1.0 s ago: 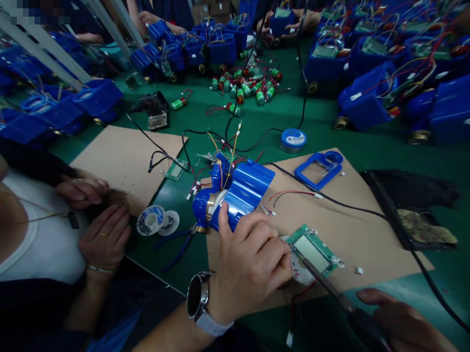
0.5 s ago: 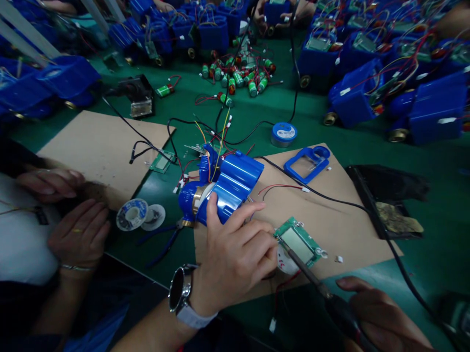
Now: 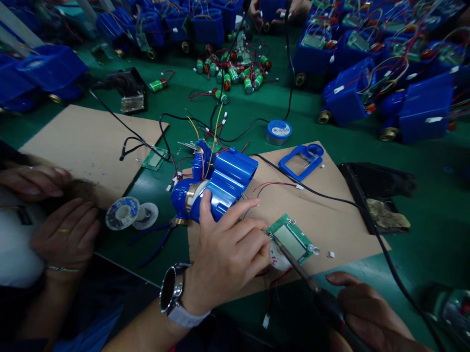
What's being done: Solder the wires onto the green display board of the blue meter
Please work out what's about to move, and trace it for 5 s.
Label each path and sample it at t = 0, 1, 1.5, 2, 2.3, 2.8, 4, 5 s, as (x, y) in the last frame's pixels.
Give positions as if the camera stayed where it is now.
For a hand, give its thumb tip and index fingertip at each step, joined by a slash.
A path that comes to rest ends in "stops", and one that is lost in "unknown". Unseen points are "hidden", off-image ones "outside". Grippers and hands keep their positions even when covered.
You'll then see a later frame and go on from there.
black and red soldering iron: hidden (322, 300) (322, 301) (355, 303) (347, 302) (342, 285) (327, 306) (315, 301)

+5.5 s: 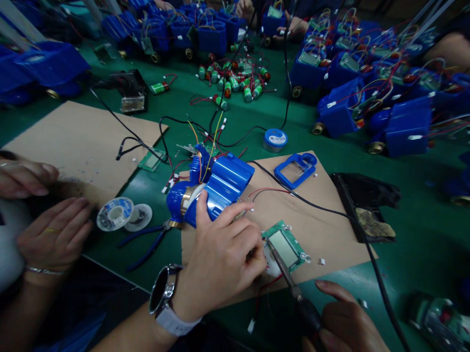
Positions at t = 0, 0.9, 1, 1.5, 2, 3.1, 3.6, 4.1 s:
black and red soldering iron: (305, 307) (304, 309) (304, 310) (303, 309) (305, 310) hidden (323, 310) (320, 309)
right hand: (318, 321)/(320, 340) (322, 325)/(324, 347) (322, 325)/(326, 349) (321, 322)/(322, 344) (326, 324)/(328, 348) unknown

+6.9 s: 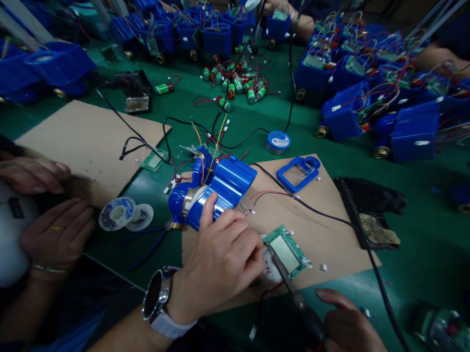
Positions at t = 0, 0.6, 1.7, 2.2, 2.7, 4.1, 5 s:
black and red soldering iron: hidden (306, 313) (305, 311) (311, 315) (317, 319) (312, 315) (304, 311)

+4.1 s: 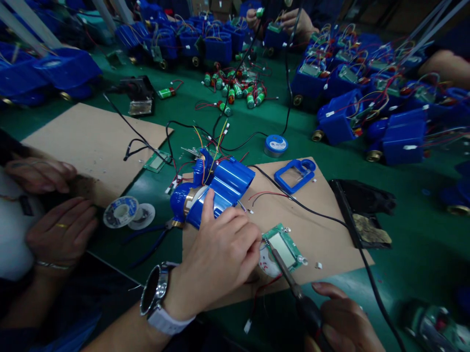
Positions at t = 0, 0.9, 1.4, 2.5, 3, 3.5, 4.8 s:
black and red soldering iron: (305, 306) (295, 299) (295, 299) (299, 305) (318, 310) (375, 336) hidden
left hand: (259, 237)/(255, 245) (255, 237)/(252, 247) (255, 237)/(252, 247) (254, 237)/(251, 247) (254, 237)/(251, 248) (257, 241)/(252, 245) (204, 260)/(210, 246)
right hand: (326, 324)/(322, 340) (315, 312)/(317, 335) (313, 313)/(315, 336) (279, 313)/(293, 308) (324, 330)/(336, 342) (376, 333)/(398, 335) (370, 334)/(375, 318)

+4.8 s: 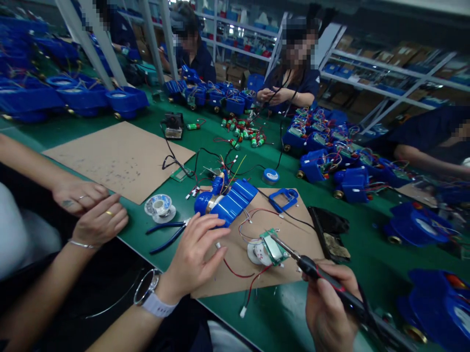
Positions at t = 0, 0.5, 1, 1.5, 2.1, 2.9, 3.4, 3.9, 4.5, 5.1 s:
black and red soldering iron: (316, 271) (295, 252) (336, 228) (400, 274) (384, 256) (377, 238) (377, 238) hidden hidden hidden
blue water meter body: (225, 201) (225, 201) (225, 201) (225, 201) (226, 205) (226, 194) (223, 197) (141, 146) (114, 136) (112, 133)
green display board on white spool: (269, 248) (269, 248) (269, 248) (269, 248) (269, 248) (271, 248) (278, 244) (202, 180) (135, 175) (141, 166)
left hand: (221, 243)/(228, 232) (220, 244)/(232, 237) (121, 211)/(130, 218) (182, 250)/(190, 232) (228, 223)/(221, 189) (228, 203)/(216, 175) (214, 198)/(208, 180) (91, 133)/(91, 115) (105, 137)/(89, 119) (109, 133)/(97, 117)
right hand: (320, 276)/(324, 272) (314, 253)/(311, 260) (347, 222)/(347, 232) (413, 268)/(401, 273) (390, 257)/(382, 253) (275, 267)/(278, 217) (276, 259)/(285, 211) (191, 194)/(209, 133) (116, 176)/(136, 147) (125, 162)/(143, 143)

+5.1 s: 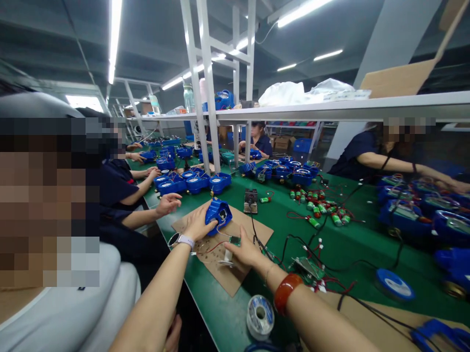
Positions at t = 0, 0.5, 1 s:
green display board on white spool: (233, 246) (242, 254) (242, 254)
solder wire spool with blue label: (260, 316) (260, 316) (252, 287)
left hand: (216, 216)/(210, 204) (265, 341)/(244, 290) (232, 284)/(240, 268)
right hand: (225, 245)/(236, 224) (253, 282)/(248, 255) (282, 298)/(281, 309)

